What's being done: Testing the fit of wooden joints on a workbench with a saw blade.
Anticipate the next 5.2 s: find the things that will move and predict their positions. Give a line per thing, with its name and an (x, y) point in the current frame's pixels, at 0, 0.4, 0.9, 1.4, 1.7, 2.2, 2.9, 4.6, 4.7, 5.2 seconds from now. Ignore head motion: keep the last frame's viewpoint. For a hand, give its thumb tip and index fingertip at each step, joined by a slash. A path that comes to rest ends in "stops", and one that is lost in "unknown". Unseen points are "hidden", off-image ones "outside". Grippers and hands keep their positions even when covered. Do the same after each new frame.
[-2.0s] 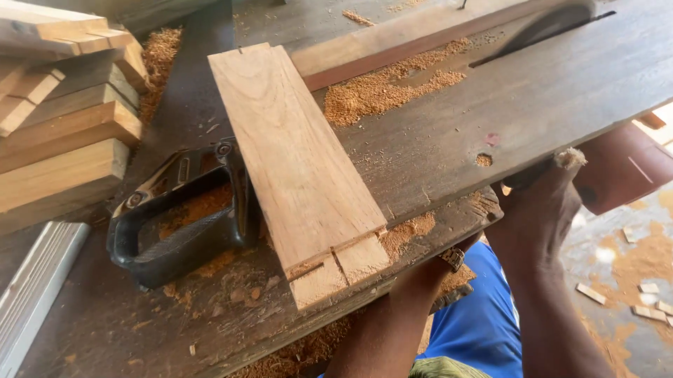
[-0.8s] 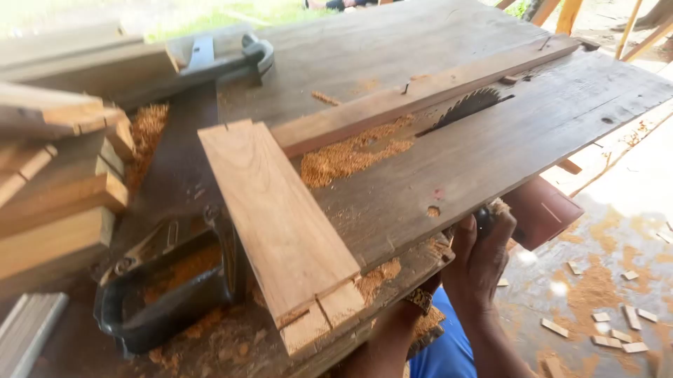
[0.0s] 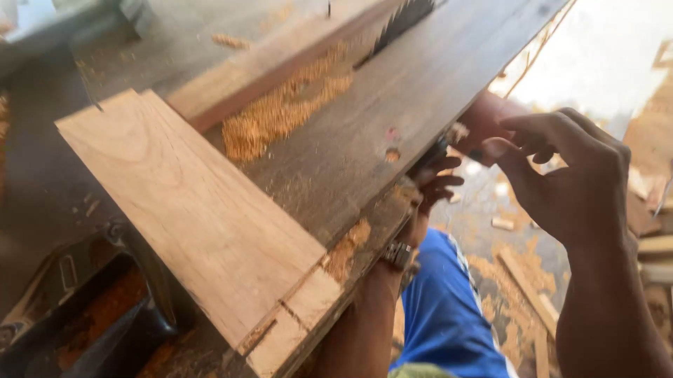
left hand: (423, 189)/(431, 163) (406, 171)/(431, 155) (386, 167)/(411, 151) (385, 176)/(413, 164) (394, 161)/(420, 186) (403, 157)/(421, 160) (382, 158)/(421, 157) (333, 242)/(288, 246) unknown
right hand: (492, 142)/(508, 124) (486, 83)/(485, 66) (449, 92)/(443, 80) (461, 92)/(455, 80) (446, 99)/(444, 79) (441, 101)/(433, 80) (463, 77)/(466, 63) unknown

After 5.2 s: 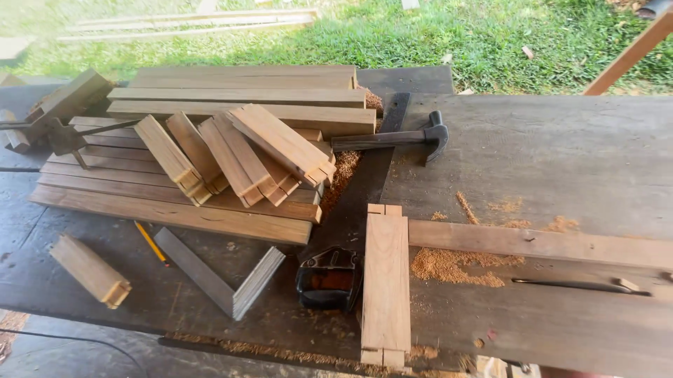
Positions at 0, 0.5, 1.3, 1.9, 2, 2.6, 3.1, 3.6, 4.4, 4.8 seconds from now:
wide wooden piece with tenons: (386, 286) (395, 280) outside outside outside outside outside outside outside outside

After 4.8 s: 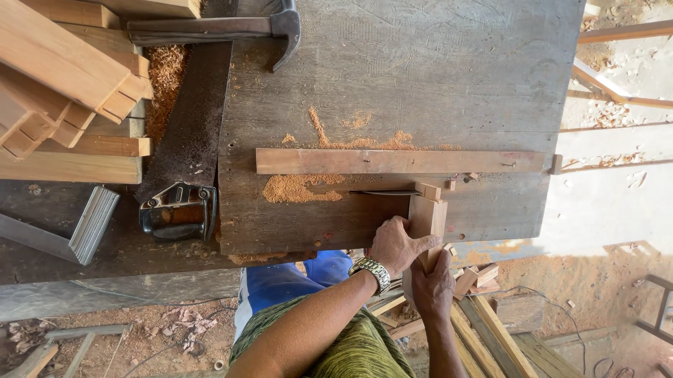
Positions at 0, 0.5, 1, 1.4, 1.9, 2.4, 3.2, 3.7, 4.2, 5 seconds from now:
wide wooden piece with tenons: (427, 225) (423, 224) (420, 224) (423, 230) (462, 279) (504, 267) (500, 206) (452, 235) (441, 230) (435, 225)
left hand: (440, 242)/(403, 226) (437, 243)/(401, 225) (435, 242)/(398, 224) (434, 244)/(399, 220) (457, 269)/(454, 259) (443, 264)/(439, 287) (395, 289)/(398, 289) (450, 254)/(418, 227) (459, 245)/(419, 227) (448, 241)/(413, 225)
right hand: (415, 258)/(432, 259) (412, 259)/(428, 257) (409, 258)/(424, 259) (410, 259)/(425, 262) (485, 291)/(472, 276) (486, 295)/(504, 288) (519, 229)/(528, 227) (441, 261)/(461, 267) (428, 258)/(446, 262) (422, 258)/(440, 256)

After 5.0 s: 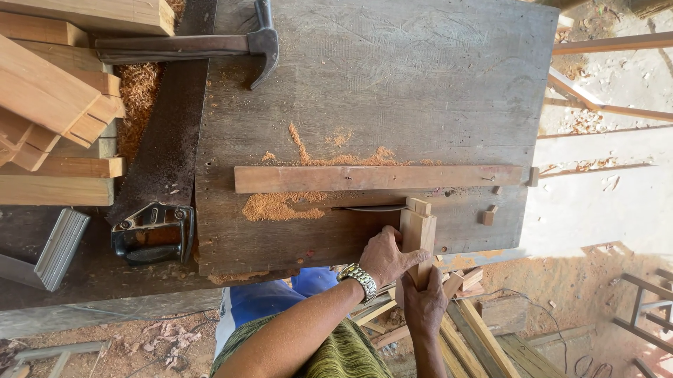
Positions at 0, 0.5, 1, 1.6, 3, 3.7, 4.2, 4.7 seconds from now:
wide wooden piece with tenons: (417, 240) (412, 240) (410, 240) (408, 239) (296, 204) outside outside outside
left hand: (429, 258)/(396, 241) (424, 258)/(390, 241) (421, 258)/(386, 241) (418, 258)/(385, 242) (246, 273)/(252, 251) outside outside outside
right hand: (406, 274)/(423, 271) (399, 272)/(416, 273) (396, 272)/(412, 272) (396, 274)/(415, 269) (304, 226)/(308, 196) (205, 178)/(215, 151) (263, 167)/(276, 144) (237, 137)/(226, 114)

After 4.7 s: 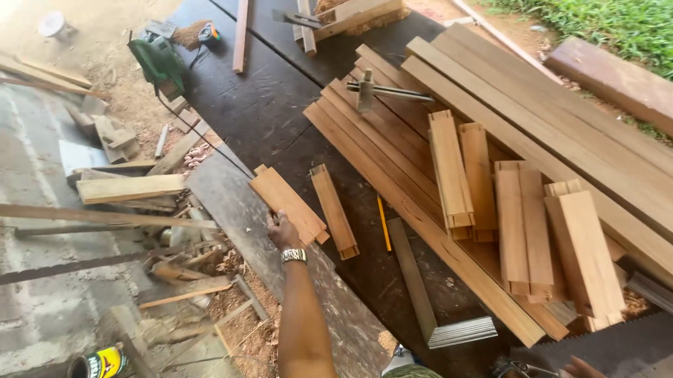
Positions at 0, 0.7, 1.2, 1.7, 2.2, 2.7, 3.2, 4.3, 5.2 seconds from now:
wide wooden piece with tenons: (288, 206) (305, 194) (305, 194) hidden hidden hidden hidden hidden hidden
narrow wooden piece with tenons: (333, 212) (332, 197) (451, 276) outside outside outside outside outside outside
left hand: (280, 210)/(271, 206) (355, 219)/(327, 202) (484, 341)/(467, 298) outside outside outside outside outside outside
right hand: (597, 369)/(592, 337) (571, 362)/(580, 343) outside outside outside outside outside outside outside

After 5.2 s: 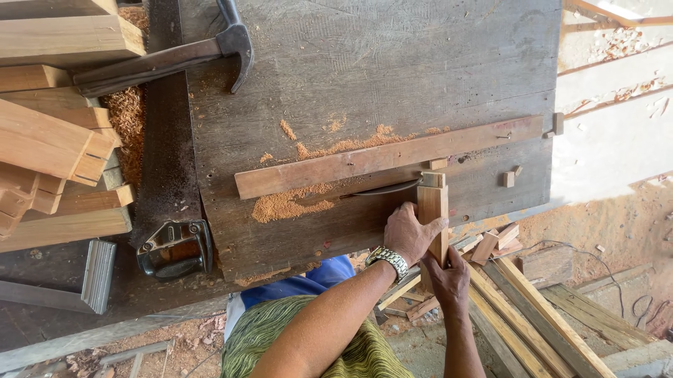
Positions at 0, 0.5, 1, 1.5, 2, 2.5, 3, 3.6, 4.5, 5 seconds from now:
narrow wooden piece with tenons: (432, 218) (441, 227) (432, 221) (431, 216) (430, 215) (428, 215) (427, 215) (434, 218) (467, 253) (430, 216)
left hand: (448, 222)/(413, 208) (454, 228)/(423, 215) (455, 223)/(419, 215) (450, 218)/(416, 210) (449, 214)/(417, 211) (447, 213)/(417, 211) (446, 213)/(415, 212) (452, 222)/(418, 210) (447, 264)/(453, 257) (447, 222)/(410, 207)
right hand: (425, 254)/(434, 256) (421, 260)/(445, 253) (415, 253)/(449, 234) (414, 252)/(449, 230) (414, 250)/(449, 227) (415, 251)/(449, 227) (416, 252)/(448, 227) (417, 254)/(451, 232) (457, 266)/(474, 243) (424, 251)/(449, 225)

